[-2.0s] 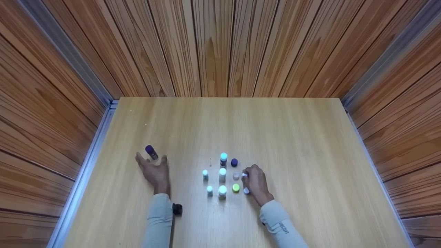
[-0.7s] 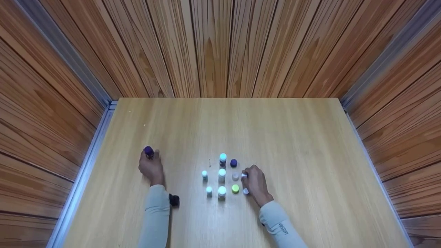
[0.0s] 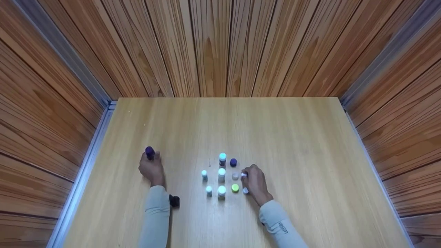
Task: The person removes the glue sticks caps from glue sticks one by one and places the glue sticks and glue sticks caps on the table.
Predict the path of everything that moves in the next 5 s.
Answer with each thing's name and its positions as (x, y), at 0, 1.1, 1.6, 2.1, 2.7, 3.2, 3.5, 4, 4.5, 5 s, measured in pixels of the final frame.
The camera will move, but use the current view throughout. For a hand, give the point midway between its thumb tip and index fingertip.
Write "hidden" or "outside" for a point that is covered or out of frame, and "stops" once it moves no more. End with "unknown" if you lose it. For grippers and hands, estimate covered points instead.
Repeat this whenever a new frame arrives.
purple glue stick: (151, 156) (160, 160) (167, 162) (175, 164) (182, 166) (186, 163) (188, 160) (192, 157) (195, 156) (201, 156)
purple glue stick cap: (150, 150) (159, 155) (167, 157) (175, 158) (184, 160) (186, 157) (189, 155) (197, 152) (202, 152) (210, 153)
left hand: (160, 154) (170, 158) (177, 161) (184, 162) (193, 164) (195, 162) (197, 159) (200, 155) (204, 154) (210, 155)
right hand: (246, 174) (246, 175) (246, 175) (246, 175) (246, 174) (245, 174) (246, 174) (245, 168) (239, 162) (234, 156)

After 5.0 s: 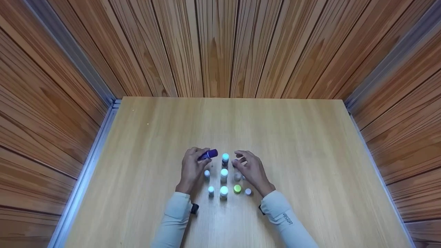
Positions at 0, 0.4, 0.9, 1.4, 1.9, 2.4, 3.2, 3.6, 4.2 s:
purple glue stick: (204, 156) (209, 157) (213, 158) (214, 158) stops
purple glue stick cap: (213, 153) (218, 156) (221, 157) (223, 157) (224, 157) (225, 158) stops
left hand: (213, 155) (217, 156) (220, 156) stops
right hand: (237, 157) (233, 156) (231, 157) stops

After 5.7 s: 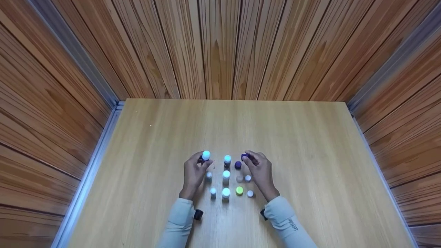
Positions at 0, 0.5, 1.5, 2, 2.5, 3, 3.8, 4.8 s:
purple glue stick cap: (245, 157) (250, 160) (252, 164) (252, 166) (252, 166) (252, 167) (252, 167) hidden
right hand: (248, 155) (250, 158) (253, 163) stops

